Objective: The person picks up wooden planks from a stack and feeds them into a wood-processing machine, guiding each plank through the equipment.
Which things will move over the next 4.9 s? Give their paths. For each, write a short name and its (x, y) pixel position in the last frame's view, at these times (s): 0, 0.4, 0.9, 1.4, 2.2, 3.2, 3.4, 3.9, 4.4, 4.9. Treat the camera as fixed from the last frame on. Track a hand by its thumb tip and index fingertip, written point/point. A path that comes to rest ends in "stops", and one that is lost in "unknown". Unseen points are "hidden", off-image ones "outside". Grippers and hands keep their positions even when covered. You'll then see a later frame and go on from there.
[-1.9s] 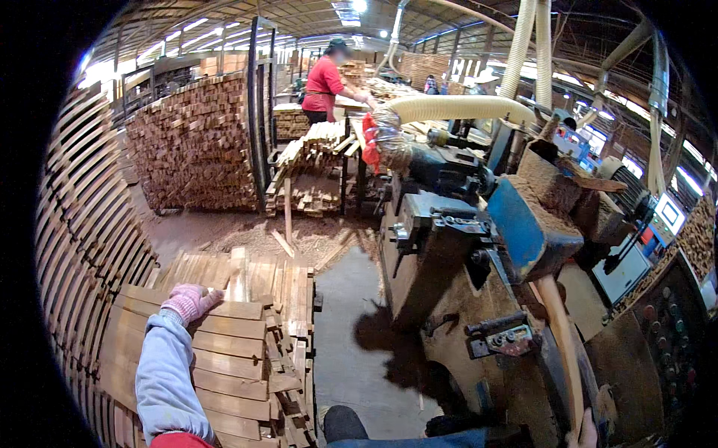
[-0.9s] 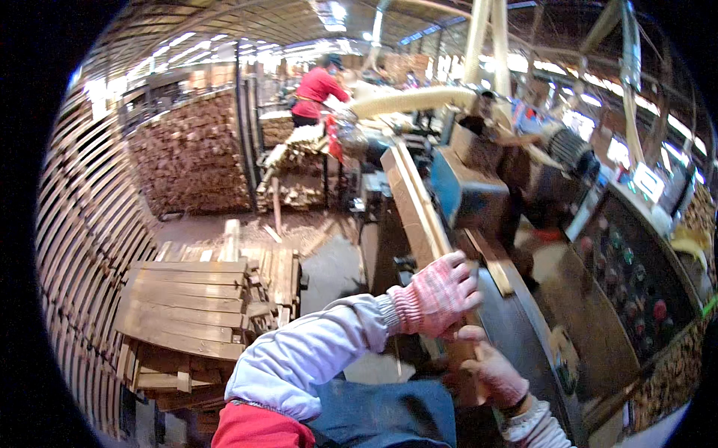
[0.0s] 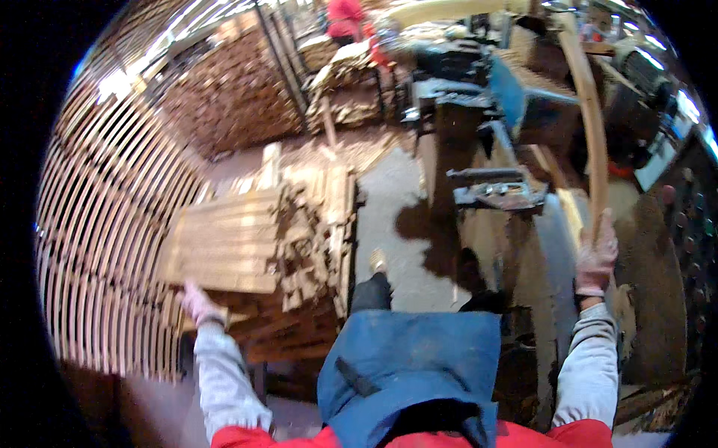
pair of curved wooden planks: (589, 134) (587, 276) (569, 198) (562, 177) hidden hidden hidden hidden hidden hidden
pair of curved wooden planks: (217, 280) (213, 281) (221, 274) (538, 227) (590, 122) (563, 196) (549, 190) hidden hidden hidden
pair of curved wooden planks: hidden hidden hidden (220, 283) (220, 283) (217, 275) (228, 262) (420, 170) (605, 292) (578, 187)
left hand: (176, 292)/(188, 271) (197, 270)/(209, 268) (204, 268)/(204, 263) (532, 261)/(523, 240) (197, 284)/(192, 294) (196, 258)/(203, 261) (208, 254)/(202, 271) (459, 211)/(421, 194) (206, 260)/(200, 277) (205, 253)/(211, 260)
right hand: (587, 233)/(607, 209) (581, 392)/(600, 368) (580, 269)/(581, 251) (544, 358)/(579, 320) (593, 223)/(605, 205) (563, 243)/(568, 223) (472, 262)/(469, 236) (484, 342)/(507, 282) (585, 394)/(609, 373) (582, 282)/(603, 253)

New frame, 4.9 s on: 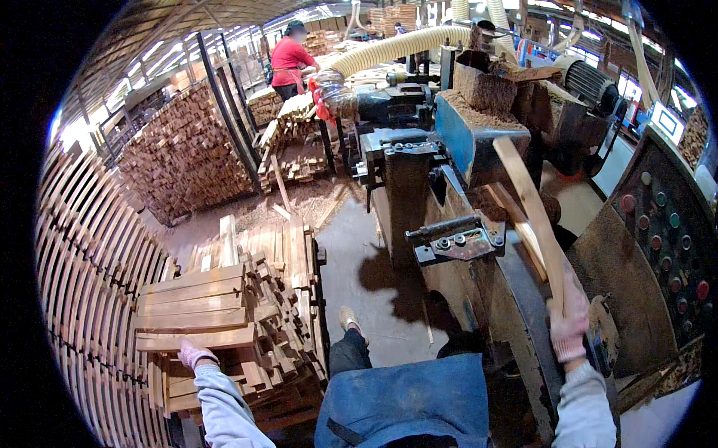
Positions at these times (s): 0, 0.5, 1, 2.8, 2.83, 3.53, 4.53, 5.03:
pair of curved wooden planks: (536, 218) (548, 280) (510, 247) hidden hidden hidden hidden hidden
pair of curved wooden planks: (195, 339) (192, 335) (237, 304) (547, 288) (546, 279) (510, 219) hidden hidden
pair of curved wooden planks: (193, 279) (193, 279) (193, 279) (204, 276) (205, 274) (447, 217) (515, 171) (550, 294)
left hand: (177, 332)/(184, 338) (171, 324)/(178, 322) (259, 287)/(254, 290) (218, 259)/(207, 268) (221, 260)/(212, 265) (524, 300)/(508, 292) (186, 331)/(190, 336) (181, 329)/(185, 331)
right hand: (554, 306)/(571, 274) (574, 357)/(577, 335) (448, 328)/(442, 287) (572, 368)/(579, 345) (571, 357)/(576, 335) (514, 368)/(531, 327) (551, 269)/(560, 245) (579, 398)/(586, 382)

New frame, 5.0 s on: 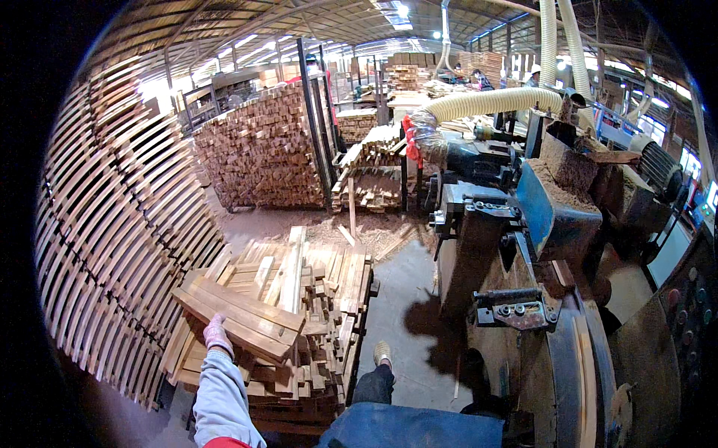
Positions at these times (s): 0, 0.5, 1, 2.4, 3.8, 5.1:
pair of curved wooden planks: (586, 375) (575, 317) (571, 286) hidden hidden hidden
pair of curved wooden planks: (230, 325) (293, 306) (581, 394) hidden hidden hidden
pair of curved wooden planks: (239, 311) (239, 311) (239, 311) (235, 316) (612, 270) (574, 306)
pair of curved wooden planks: (247, 301) (247, 301) (247, 301) (247, 301) (245, 301) (528, 302)
left hand: (220, 312)/(222, 316) (297, 311)/(301, 314) (525, 372)/(520, 352) (221, 300)/(221, 306) (240, 303)/(235, 306) (534, 356)/(523, 332)
right hand: outside (562, 361)/(572, 338) outside (592, 431)/(596, 417) (603, 357)/(616, 336) (527, 440)/(557, 403)

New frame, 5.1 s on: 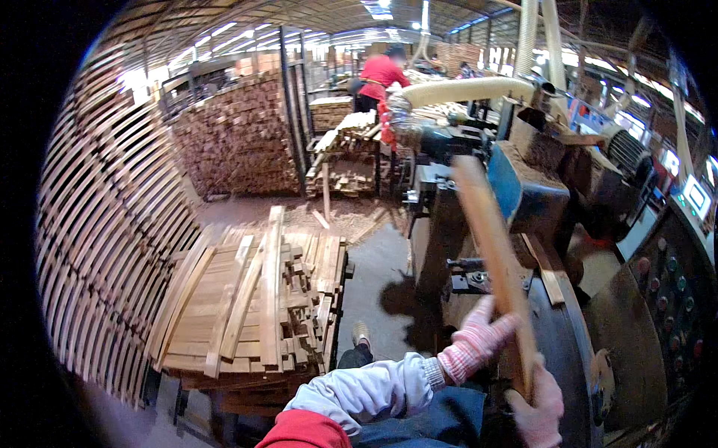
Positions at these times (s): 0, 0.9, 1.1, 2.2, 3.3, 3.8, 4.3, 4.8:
pair of curved wooden planks: (499, 263) (559, 225) (558, 297) hidden hidden hidden hidden hidden
pair of curved wooden planks: (271, 286) (274, 256) (274, 254) (565, 300) (582, 300) (562, 325) (540, 306) hidden
pair of curved wooden planks: (236, 302) (236, 302) (236, 302) hidden hidden (262, 268) (365, 266) (563, 393)
left hand: (509, 315)/(497, 296) (292, 300)/(266, 271) (283, 302)/(261, 271) (490, 318)/(475, 285) (320, 285)/(321, 278) (257, 295)/(244, 280) (389, 279)/(386, 269) (206, 276)/(183, 258)
right hand: (511, 401)/(537, 363) (561, 321)/(580, 297) (560, 402)/(579, 376) (522, 422)/(559, 387) (553, 405)/(580, 380) (570, 400)/(574, 383) (488, 351)/(498, 309) outside/(576, 445)

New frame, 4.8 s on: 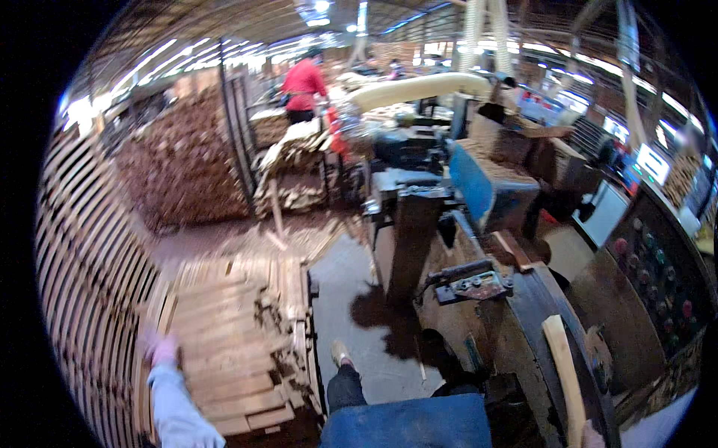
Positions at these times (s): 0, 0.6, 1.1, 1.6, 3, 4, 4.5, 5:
pair of curved wooden planks: (567, 375) (544, 226) (560, 344) (535, 265) (536, 264) hidden hidden hidden
pair of curved wooden planks: (159, 314) (164, 321) hidden hidden (470, 267) (523, 232) (554, 326) (554, 319)
left hand: (173, 329)/(144, 314) (170, 382)/(147, 367) (333, 338)/(308, 308) (428, 311)/(413, 290) (457, 289)/(458, 279) (408, 298)/(410, 287) (196, 394)/(195, 390) (312, 363)/(306, 350)
right hand: (574, 441)/(590, 416) (555, 300)/(563, 277) (565, 415)/(574, 398) (530, 305)/(530, 293) (495, 391)/(503, 349) (534, 319)/(550, 295) (579, 396)/(581, 384) (568, 386)/(566, 374)

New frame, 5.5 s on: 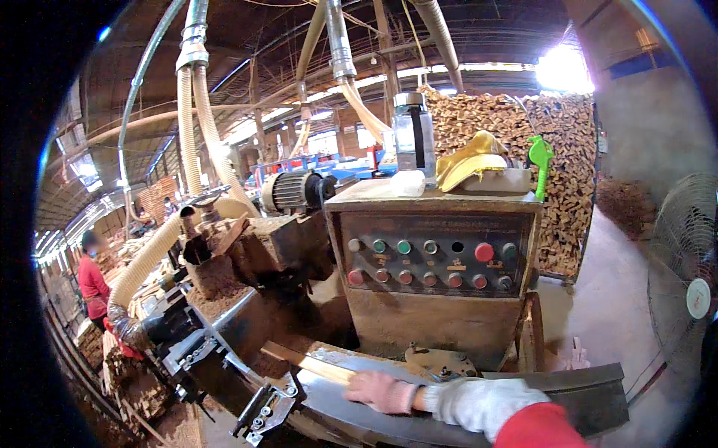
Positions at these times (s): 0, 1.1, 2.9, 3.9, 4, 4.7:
pair of curved wooden planks: hidden (359, 352) (295, 384) hidden hidden hidden
pair of curved wooden planks: hidden hidden (263, 442) (267, 303) (264, 303) (340, 374)
right hand: (362, 399)/(347, 395) (439, 400)/(440, 369) outside/(363, 444) (338, 357)/(328, 336) (335, 357)/(325, 336) (426, 389)/(407, 383)

